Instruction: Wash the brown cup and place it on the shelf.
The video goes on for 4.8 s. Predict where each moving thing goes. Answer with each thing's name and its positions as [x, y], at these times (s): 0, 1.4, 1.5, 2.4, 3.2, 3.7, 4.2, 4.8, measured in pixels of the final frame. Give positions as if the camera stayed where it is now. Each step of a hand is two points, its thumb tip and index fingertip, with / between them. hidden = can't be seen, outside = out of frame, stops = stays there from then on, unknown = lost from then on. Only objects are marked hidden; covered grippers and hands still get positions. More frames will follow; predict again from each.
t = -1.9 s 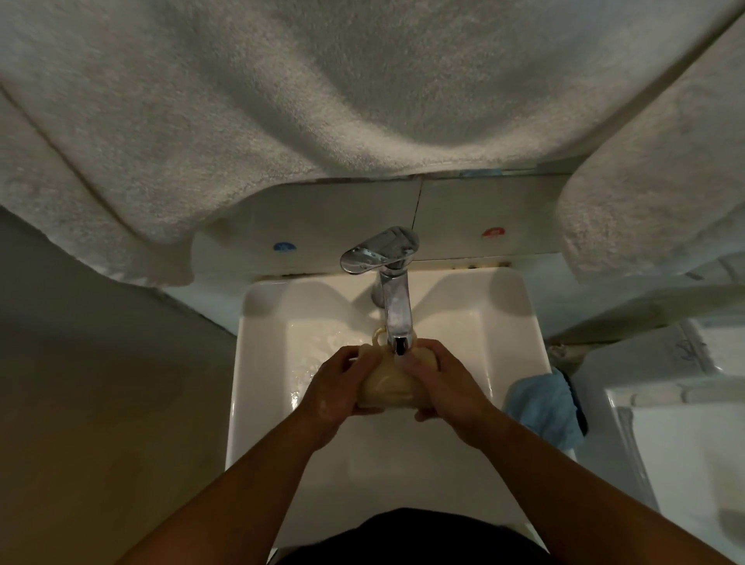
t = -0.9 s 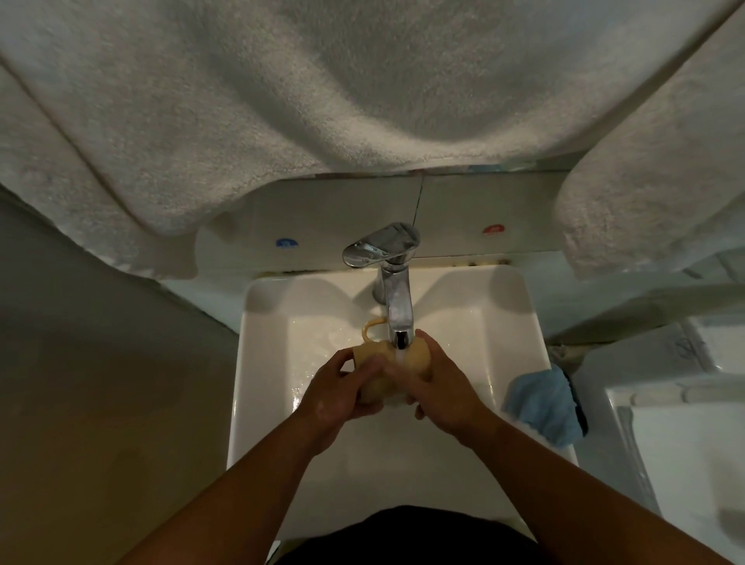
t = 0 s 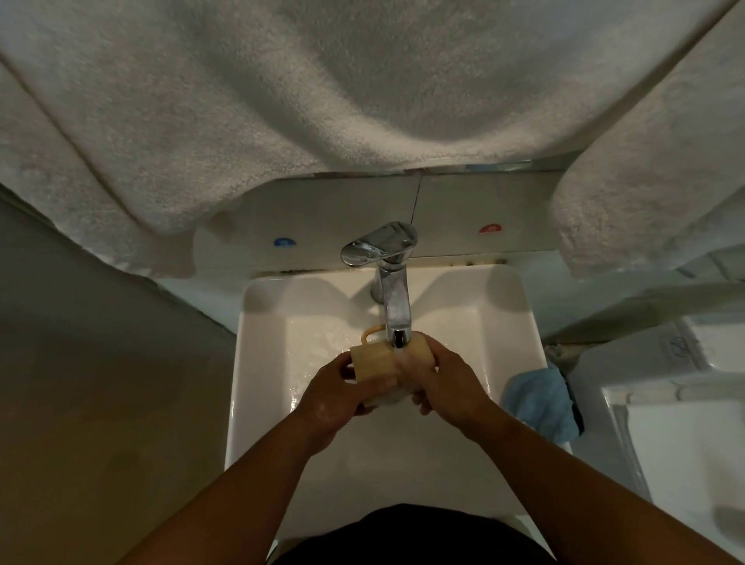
brown plastic cup with handle: [389, 368] [384, 368] [384, 365] [370, 372] [375, 371] [372, 375] [378, 385] [376, 383]
left hand: [396, 377]/[381, 353] [377, 373]/[374, 360] [376, 373]/[373, 357] [371, 356]/[365, 342] [390, 349]/[365, 329] [388, 364]/[359, 328] [398, 378]/[372, 332] [397, 390]/[372, 331]
right hand: [403, 346]/[401, 339] [408, 352]/[406, 342] [394, 373]/[409, 331] [384, 376]/[390, 356] [386, 360]/[397, 350] [388, 368]/[398, 356] [399, 361]/[395, 374] [390, 357]/[391, 379]

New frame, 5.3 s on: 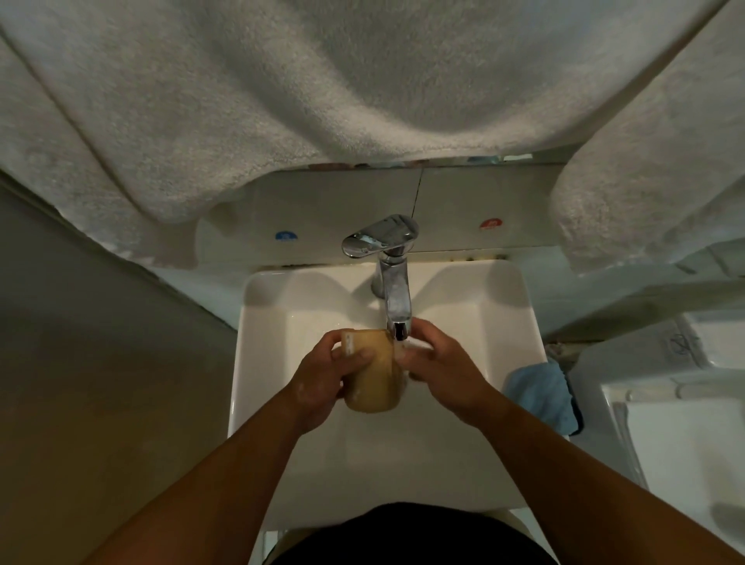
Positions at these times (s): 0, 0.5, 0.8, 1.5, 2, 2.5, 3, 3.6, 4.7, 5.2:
brown plastic cup with handle: [374, 370] [379, 368] [380, 366] [377, 367] [379, 365] [376, 362] [391, 365] [410, 357] [390, 359] [387, 364]
left hand: [377, 355]/[365, 337] [380, 350]/[376, 332] [378, 349]/[374, 326] [386, 371]/[378, 339] [389, 367]/[372, 328] [378, 362]/[371, 325] [392, 359]/[384, 322] [405, 362]/[396, 322] [399, 392]/[377, 336] [390, 386]/[370, 344]
right hand: [392, 347]/[391, 323] [385, 345]/[392, 320] [382, 342]/[392, 325] [392, 352]/[397, 329] [389, 354]/[399, 329] [391, 348]/[401, 340] [406, 346]/[405, 352] [420, 347]/[417, 347] [429, 354]/[423, 362] [404, 360]/[405, 375]

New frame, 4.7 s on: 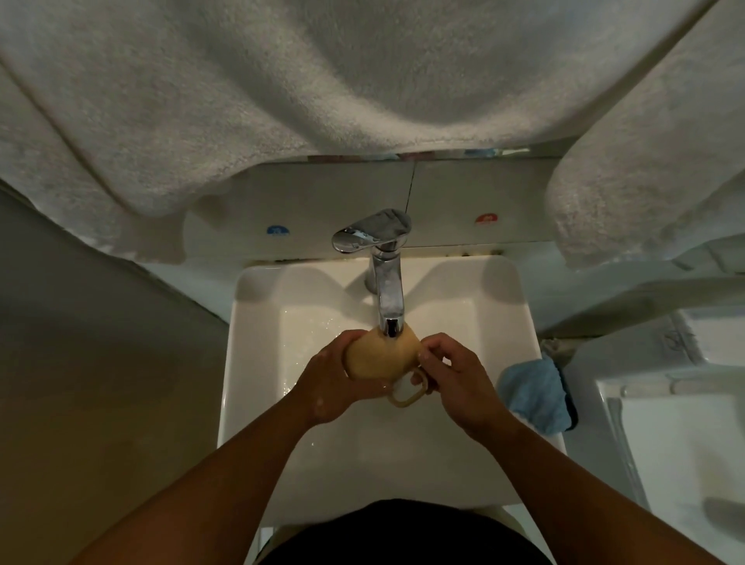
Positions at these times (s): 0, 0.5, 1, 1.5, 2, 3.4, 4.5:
left hand: [392, 389]/[371, 332] [382, 383]/[363, 341] [387, 386]/[377, 333] [381, 352]/[378, 331] [393, 358]/[377, 327] [372, 345]/[365, 329] [397, 398]/[369, 331]
right hand: [423, 350]/[416, 358] [397, 357]/[399, 372] [400, 355]/[414, 318] [399, 364]/[411, 324] [390, 363]/[401, 318] [400, 351]/[388, 354] [375, 363]/[392, 345]

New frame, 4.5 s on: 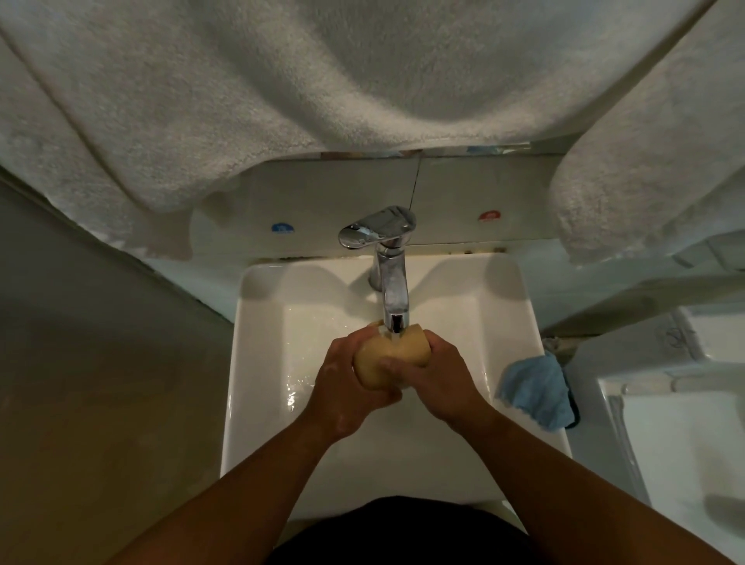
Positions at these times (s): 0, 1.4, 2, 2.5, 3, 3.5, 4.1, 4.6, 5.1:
left hand: [402, 394]/[373, 328] [378, 330]/[373, 314] [393, 370]/[376, 347] [391, 374]/[374, 351] [395, 372]/[377, 349] [392, 385]/[378, 346] [393, 382]/[380, 333] stops
right hand: [380, 359]/[396, 342] [408, 324]/[402, 348] [407, 326]/[401, 345] [402, 330]/[399, 348] [388, 340]/[400, 343] [391, 331]/[402, 348] [401, 329]/[406, 348] [375, 336]/[391, 346] [406, 325]/[406, 346]

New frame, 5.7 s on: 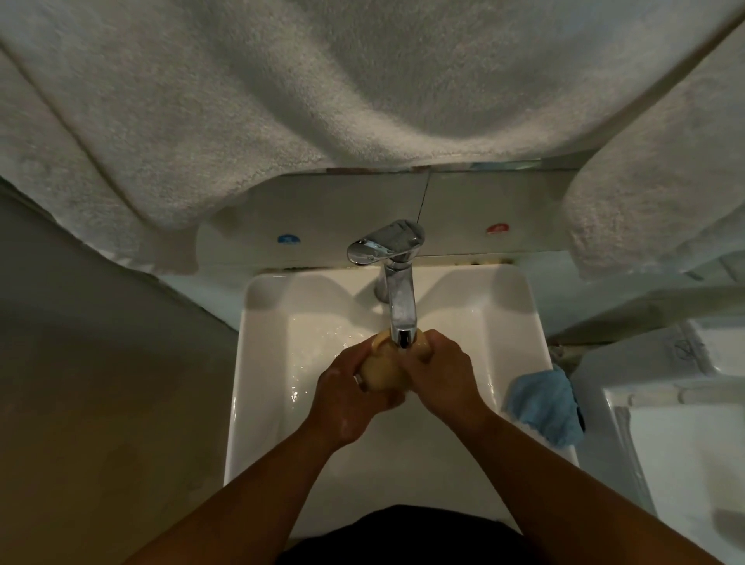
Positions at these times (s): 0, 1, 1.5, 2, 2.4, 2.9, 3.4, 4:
brown plastic cup with handle: [391, 362] [384, 363] [373, 355] [373, 370] [372, 368] [357, 365] [372, 370] [376, 388]
left hand: [407, 397]/[382, 336] [385, 381]/[373, 338] [365, 344]/[365, 354] [372, 360]/[368, 359] [367, 365]/[364, 356] [383, 389]/[355, 349] [397, 385]/[358, 342] [388, 370]/[362, 344]
right hand: [396, 339]/[409, 352] [418, 342]/[405, 349] [391, 349]/[391, 333] [382, 350]/[393, 337] [376, 356]/[391, 341] [385, 359]/[382, 357] [399, 341]/[400, 350] [388, 338]/[390, 361]

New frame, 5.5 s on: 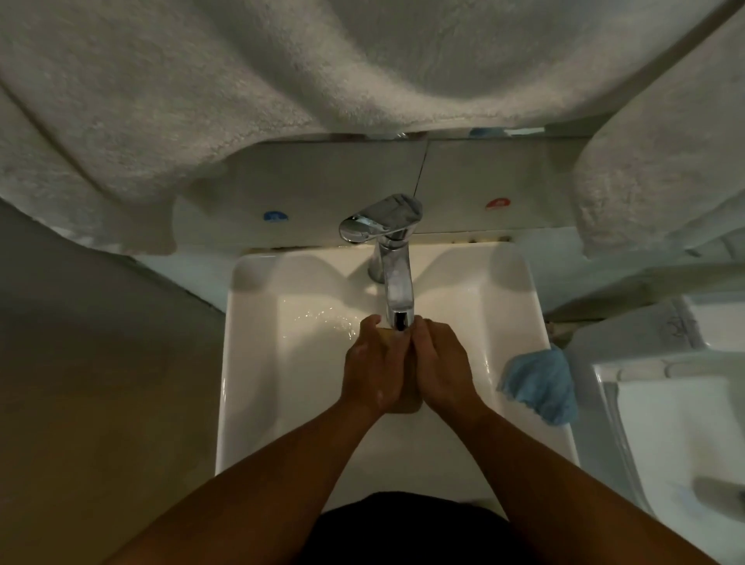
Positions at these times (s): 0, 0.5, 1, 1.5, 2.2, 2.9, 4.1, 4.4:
brown plastic cup with handle: [402, 368] [399, 369] [386, 359] [385, 354] [388, 361] [387, 354] [388, 349] [396, 366]
left hand: [415, 318]/[389, 322] [387, 325]/[381, 335] [376, 320]/[368, 314] [379, 313]/[380, 325] [390, 335]/[380, 329] [370, 329]/[379, 321] [399, 334]/[387, 314] [403, 339]/[401, 337]
right hand: [422, 318]/[405, 339] [411, 319]/[396, 333] [387, 324]/[385, 316] [394, 320]/[393, 307] [412, 313]/[390, 329] [375, 321]/[393, 321] [400, 310]/[386, 322] [402, 326]/[398, 328]

